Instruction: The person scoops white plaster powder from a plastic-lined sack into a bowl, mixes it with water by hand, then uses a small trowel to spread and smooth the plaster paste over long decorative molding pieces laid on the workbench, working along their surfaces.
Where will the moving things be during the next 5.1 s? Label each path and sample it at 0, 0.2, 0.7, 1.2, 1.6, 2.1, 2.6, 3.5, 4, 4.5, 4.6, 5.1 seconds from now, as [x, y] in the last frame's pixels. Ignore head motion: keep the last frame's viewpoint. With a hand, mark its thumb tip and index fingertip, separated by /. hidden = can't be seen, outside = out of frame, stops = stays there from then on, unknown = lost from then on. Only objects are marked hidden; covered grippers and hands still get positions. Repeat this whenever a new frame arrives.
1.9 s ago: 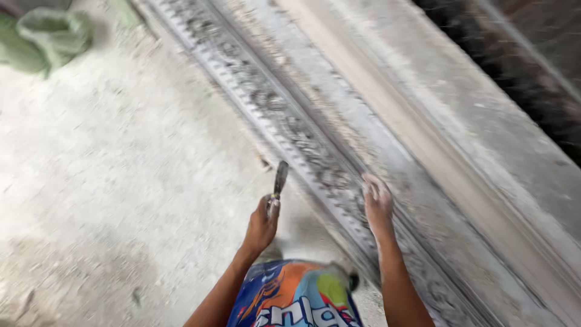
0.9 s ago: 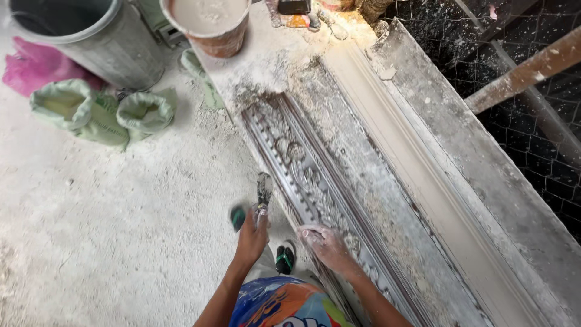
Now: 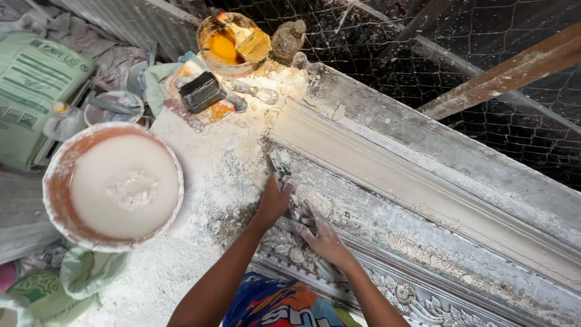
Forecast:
small metal trowel (putty knife): [277, 173] [278, 150] [303, 136] [352, 149] [301, 120] [300, 118] [304, 120] [400, 165] [394, 164] [518, 223] [496, 210] outside
left hand: [294, 183]/[275, 170] [288, 157]/[277, 149] [314, 141]/[307, 136] [345, 148]/[344, 138] [286, 132]/[288, 120] [312, 127]/[309, 115] [302, 122]/[308, 122] [409, 169]/[411, 164] [408, 168]/[401, 166] [531, 236]/[520, 225] [511, 229]/[504, 213] outside
right hand: [300, 227]/[309, 200] [312, 223]/[320, 204] [324, 188]/[339, 169] [361, 159]/[363, 150] [311, 130]/[309, 122] [357, 160]/[363, 149] [432, 216]/[467, 222] [430, 228]/[463, 226] [426, 224]/[455, 219] [479, 266]/[477, 258] [522, 291]/[520, 288] [580, 309]/outside

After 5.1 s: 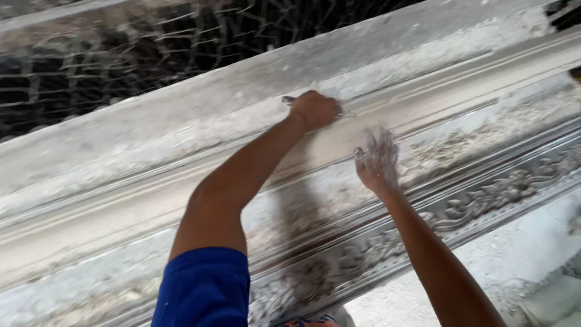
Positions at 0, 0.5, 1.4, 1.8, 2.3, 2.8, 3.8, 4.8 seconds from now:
small metal trowel (putty knife): [318, 107] [305, 113] [409, 75] [463, 58] [495, 50] [512, 47] [326, 199] [59, 326]
left hand: [330, 113]/[326, 113] [310, 124]/[312, 116] [413, 86]/[408, 84] [465, 70]/[460, 64] [504, 57]/[493, 58] [525, 45]/[517, 46] [346, 206]/[323, 204] [86, 321]/outside
right hand: [357, 151]/[368, 129] [461, 106]/[476, 89] [502, 98]/[530, 76] [509, 97]/[539, 73] [513, 98]/[544, 73] [522, 96]/[552, 70] [454, 73]/[453, 66] [99, 237]/[99, 231]

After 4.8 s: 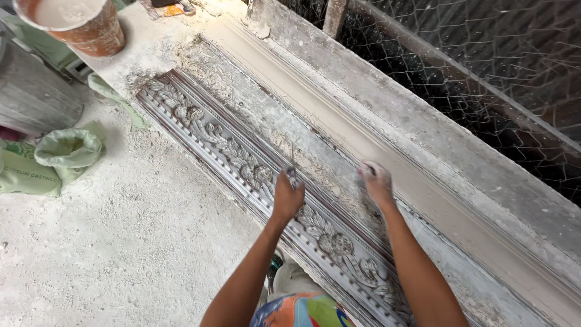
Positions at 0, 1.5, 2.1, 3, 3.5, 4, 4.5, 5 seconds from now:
small metal trowel (putty knife): [292, 168] [227, 66] [241, 93] [226, 66] [248, 87] [254, 92] [263, 100] [280, 118]
left hand: [302, 181]/[289, 166] [235, 67]/[216, 51] [233, 103]/[233, 92] [217, 70]/[220, 71] [231, 86]/[240, 91] [235, 92]/[244, 97] [247, 97]/[256, 103] [264, 117]/[272, 121]
right hand: [363, 163]/[359, 160] [309, 138]/[330, 124] [306, 131]/[327, 118] [320, 161]/[348, 164] [312, 156]/[343, 172] [277, 108]/[301, 105] [294, 120]/[311, 134] [309, 144]/[334, 150]

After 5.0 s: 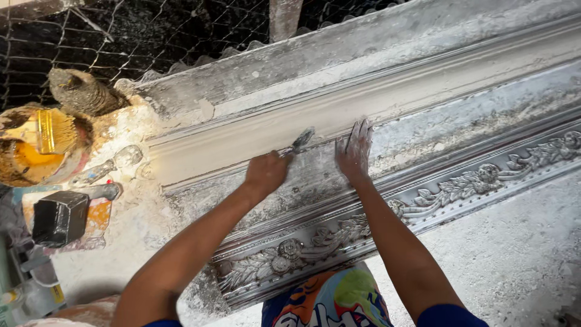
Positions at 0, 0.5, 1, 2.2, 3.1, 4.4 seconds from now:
small metal trowel (putty knife): [294, 148] [351, 127] [379, 115] [521, 67] [527, 68] outside
left hand: [284, 166]/[289, 157] [345, 142]/[349, 139] [372, 130]/[371, 129] [512, 85]/[511, 80] [521, 85]/[515, 80] outside
right hand: [338, 134]/[362, 115] [350, 129]/[380, 110] [384, 120]/[409, 100] [520, 80]/[545, 57] outside outside

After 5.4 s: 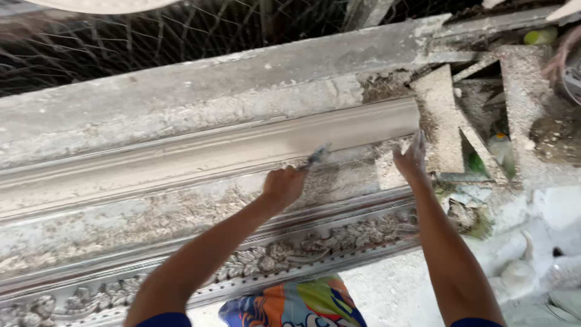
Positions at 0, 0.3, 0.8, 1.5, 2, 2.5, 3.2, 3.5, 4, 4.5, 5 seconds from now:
small metal trowel (putty knife): [309, 163] [359, 157] [380, 150] [335, 161] [367, 158] [353, 151] [407, 146] [395, 152] [216, 182] [84, 272] outside
left hand: [296, 179]/[301, 174] [351, 180]/[351, 174] [375, 167]/[374, 165] [322, 181]/[328, 174] [366, 175]/[365, 170] [346, 169]/[349, 167] [394, 160]/[393, 158] [382, 168]/[377, 173] [226, 200]/[212, 189] [102, 287]/[92, 279] outside
right hand: [396, 145]/[424, 127] [407, 152]/[424, 130] [415, 165]/[427, 149] [399, 146]/[420, 125] [415, 152]/[427, 123] [417, 150]/[429, 121] [416, 156]/[421, 127] [424, 153]/[436, 143] [325, 156]/[335, 151] [129, 225]/[127, 212] outside

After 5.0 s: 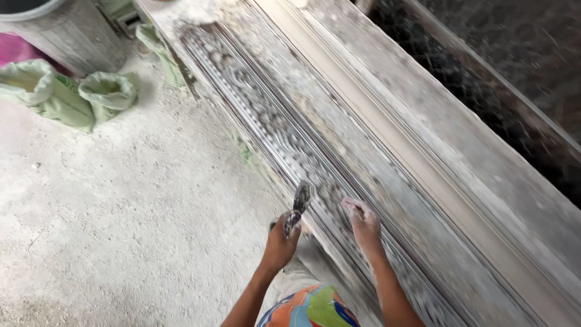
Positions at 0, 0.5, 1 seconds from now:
small metal trowel (putty knife): [297, 209] [228, 79] [228, 1]
left hand: [298, 227]/[292, 212] [226, 85]/[223, 84] outside
right hand: [352, 206]/[347, 199] [298, 93]/[296, 92] [275, 71]/[277, 72]

